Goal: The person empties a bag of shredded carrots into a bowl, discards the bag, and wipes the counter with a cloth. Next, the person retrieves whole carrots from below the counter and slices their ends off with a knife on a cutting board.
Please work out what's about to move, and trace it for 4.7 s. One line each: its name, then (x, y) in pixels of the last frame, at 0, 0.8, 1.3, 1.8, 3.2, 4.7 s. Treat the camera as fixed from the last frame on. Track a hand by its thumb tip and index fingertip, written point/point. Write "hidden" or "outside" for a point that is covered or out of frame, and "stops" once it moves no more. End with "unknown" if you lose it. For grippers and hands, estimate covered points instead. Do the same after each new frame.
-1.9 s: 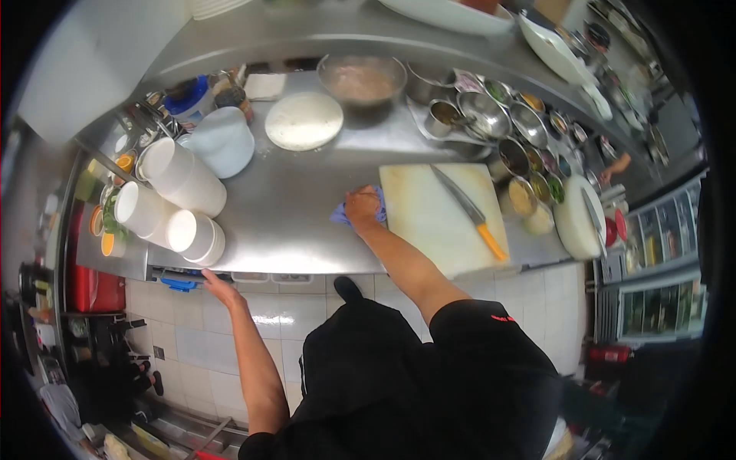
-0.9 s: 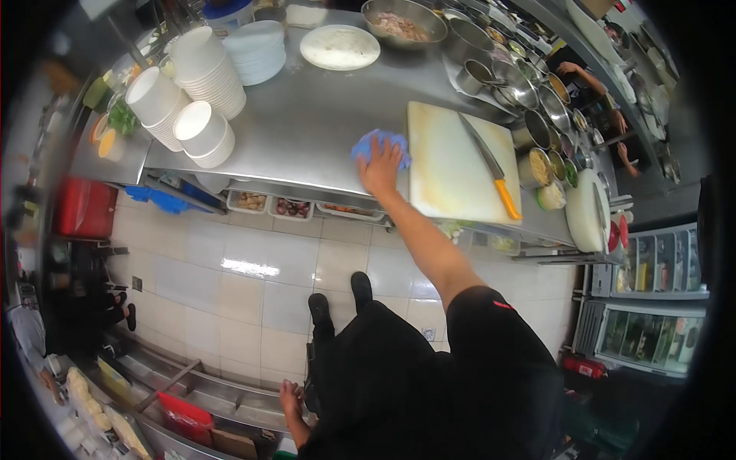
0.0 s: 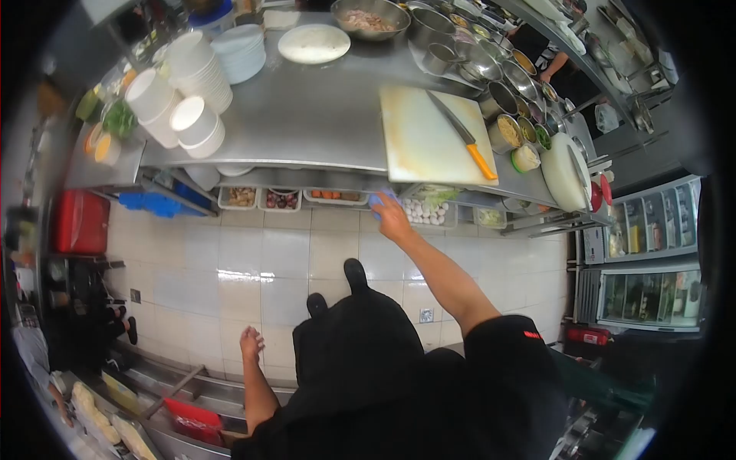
blue cloth: (381, 204) (428, 328) (525, 195) (508, 172) hidden hidden
large thick carrot: hidden hidden hidden hidden (357, 193) (338, 194)
left hand: (253, 325)/(250, 323) (281, 316)/(278, 314) (302, 341)/(298, 338) (308, 320)/(308, 326) (326, 236)/(325, 229) (323, 241)/(320, 234)
right hand: (380, 213)/(373, 204) (427, 326)/(432, 313) (521, 196)/(535, 186) (394, 299)/(396, 298) (325, 211)/(338, 204) (344, 203)/(350, 193)

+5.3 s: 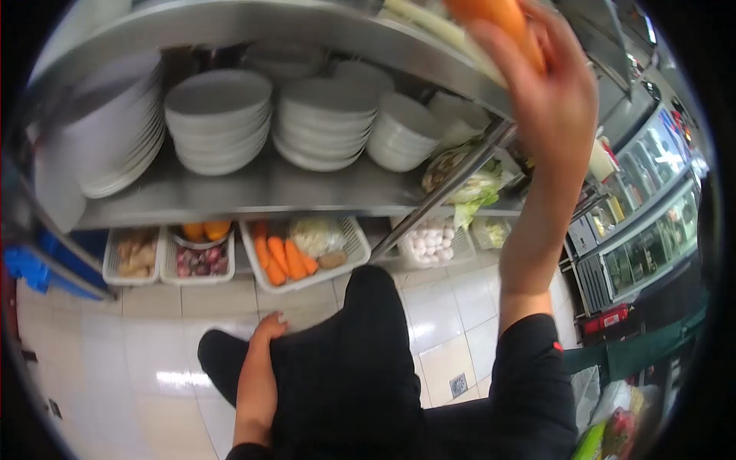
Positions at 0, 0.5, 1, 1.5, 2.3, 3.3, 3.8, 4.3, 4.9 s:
large thick carrot: (497, 21) (452, 36) stops
long slender carrot: (274, 269) (274, 269) (272, 268) (257, 319) (246, 322) (238, 324) (243, 326) (242, 325) (261, 353)
tapered carrot: (294, 260) (294, 260) (294, 260) (294, 260) (256, 302) (247, 304) (250, 304) (247, 301) (280, 332)
medium carrot: (278, 253) (278, 253) (278, 253) (278, 253) (281, 257) (232, 315) (231, 316) (231, 313) (263, 340)
stubby carrot: (261, 246) (261, 246) (261, 246) (261, 246) (261, 246) (269, 264) (259, 292) (252, 290) hidden
small carrot: (308, 263) (308, 263) (308, 263) (308, 263) (308, 263) (308, 263) (294, 259) (298, 266) hidden
left hand: (289, 320)/(280, 310) (285, 322)/(277, 312) (265, 308)/(263, 304) (246, 298)/(254, 289) (232, 309)/(246, 288) (213, 315)/(230, 284) (209, 314)/(231, 284) (210, 311)/(226, 287) (248, 329)/(257, 311)
right hand: (484, 42)/(506, 5) (367, 162)/(374, 144) (259, 249)/(267, 255) (292, 266)/(302, 260) (268, 240)/(277, 235) (270, 269)/(275, 264) (287, 266)/(296, 259) (288, 260)/(298, 263) (280, 342)/(273, 295)

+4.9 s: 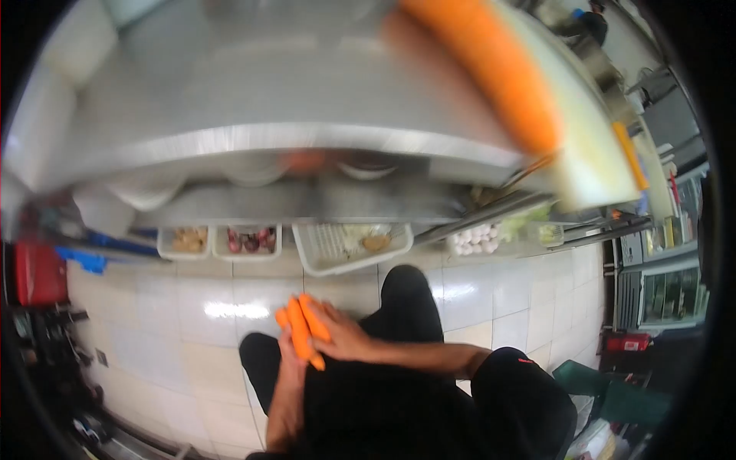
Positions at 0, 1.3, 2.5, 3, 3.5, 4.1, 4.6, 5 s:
yellow-handled knife: (628, 155) (628, 155) (625, 139) (662, 138) (658, 138) (608, 122) (633, 137) (625, 157)
large thick carrot: (497, 67) (497, 67) (456, 63) (476, 116) (480, 122) (491, 118) (450, 98) (439, 115)
long slender carrot: (297, 338) outside outside stops
tapered carrot: (315, 320) outside stops
medium carrot: (299, 328) outside outside stops
small carrot: hidden outside (588, 3) stops
left hand: (286, 321)/(297, 301) outside (592, 38)/outside (601, 103)/(576, 64) (602, 97)/(580, 67) (605, 97)/(583, 51) (606, 50)/outside (589, 49)/outside
right hand: (312, 339)/(310, 298) outside (644, 157)/(633, 163) (680, 176)/(676, 177) (682, 177)/(675, 178) (627, 148)/(618, 148) (649, 156)/(644, 160) (644, 177)/(638, 179)

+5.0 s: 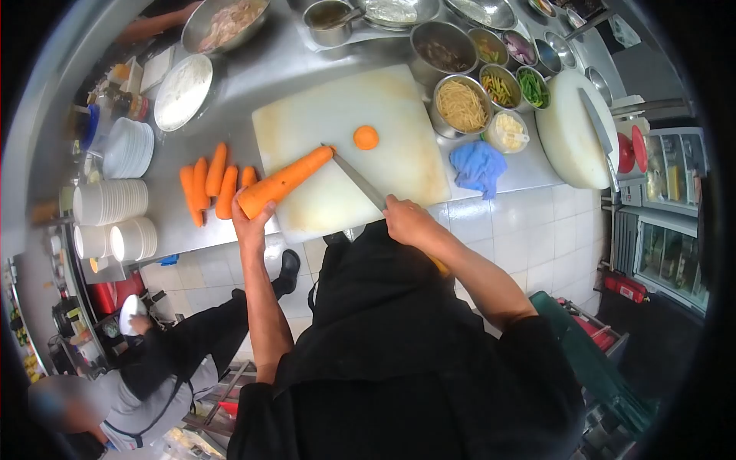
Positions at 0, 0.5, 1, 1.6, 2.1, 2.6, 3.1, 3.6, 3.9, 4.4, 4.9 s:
yellow-handled knife: (373, 195) (389, 188) (390, 188) (386, 196) (380, 198) (378, 198) (378, 199) (384, 194) (384, 199) (376, 195) (374, 199)
large thick carrot: (284, 182) (304, 182) (315, 174) (309, 174) (308, 191) (300, 196) (302, 194) (293, 178) (299, 175) (287, 174) (298, 166)
left hand: (270, 199)/(246, 184) (296, 204)/(288, 176) (299, 197)/(295, 168) (324, 174)/(319, 154) (314, 204)/(302, 177) (302, 198)/(280, 184) (314, 195)/(293, 169) (315, 172)/(312, 145) (318, 170)/(315, 147) (299, 176)/(284, 147) (300, 170)/(273, 154)
right hand: (387, 210)/(394, 206) (398, 204)/(404, 200) (399, 208)/(404, 206) (400, 224)/(400, 214) (393, 217)/(400, 214) (394, 217)/(401, 214) (392, 216)/(400, 212) (399, 216)/(405, 213) (400, 220)/(404, 216) (386, 211)/(392, 207) (388, 209)/(396, 211)

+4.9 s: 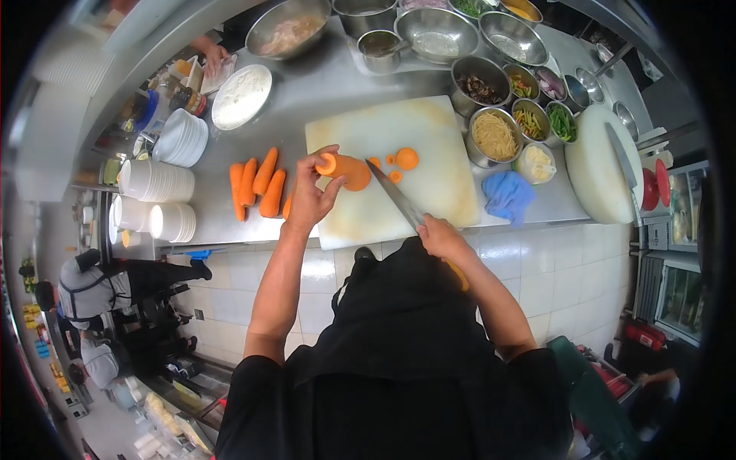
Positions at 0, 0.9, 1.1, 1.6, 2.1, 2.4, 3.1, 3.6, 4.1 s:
yellow-handled knife: (408, 210) (444, 198) (438, 200) (418, 237) (395, 230) (394, 223) stops
large thick carrot: (344, 170) (344, 136) (349, 115) stops
small carrot: (287, 206) (287, 206) (287, 206) (301, 184) (299, 205) (331, 213) (315, 207) (351, 188) (352, 190)
left hand: (345, 175)/(324, 156) (359, 139)/(344, 117) (361, 117)/(345, 99) (314, 178)/(298, 163) (304, 218)/(288, 203) (327, 227)/(316, 205) (311, 212)/(290, 189) (354, 195)/(351, 174) (353, 197)/(352, 175)
right hand: (420, 225)/(427, 229) (459, 218)/(459, 211) (452, 223)/(450, 218) (433, 244)/(429, 253) (414, 246)/(417, 248) (412, 244)/(419, 241) (415, 243)/(422, 242) (422, 244)/(429, 243) (422, 251)/(423, 247)

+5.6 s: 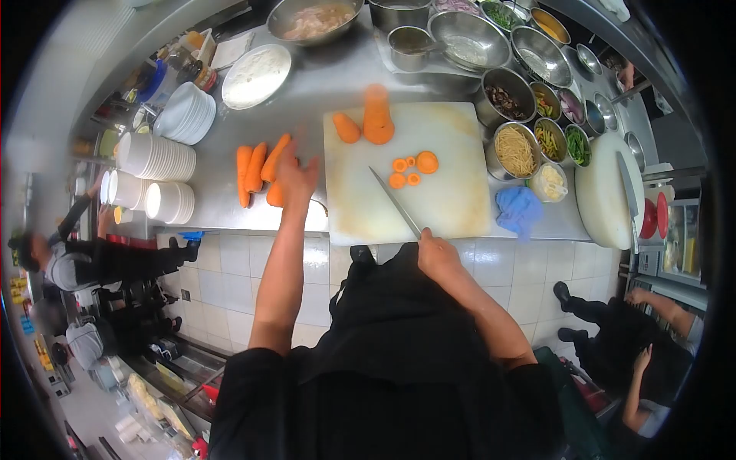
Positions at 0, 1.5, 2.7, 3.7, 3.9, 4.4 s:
tapered carrot: (275, 159) (275, 159) (275, 159) (275, 159) (275, 159) (303, 182)
stubby carrot: (276, 193) (343, 208) (364, 191) (348, 148) stops
left hand: (315, 156)/(295, 135) (342, 216)/(323, 193) (366, 196)/(368, 174) (353, 155)/(341, 130) (332, 157)/(305, 132) (306, 194)/(295, 177)

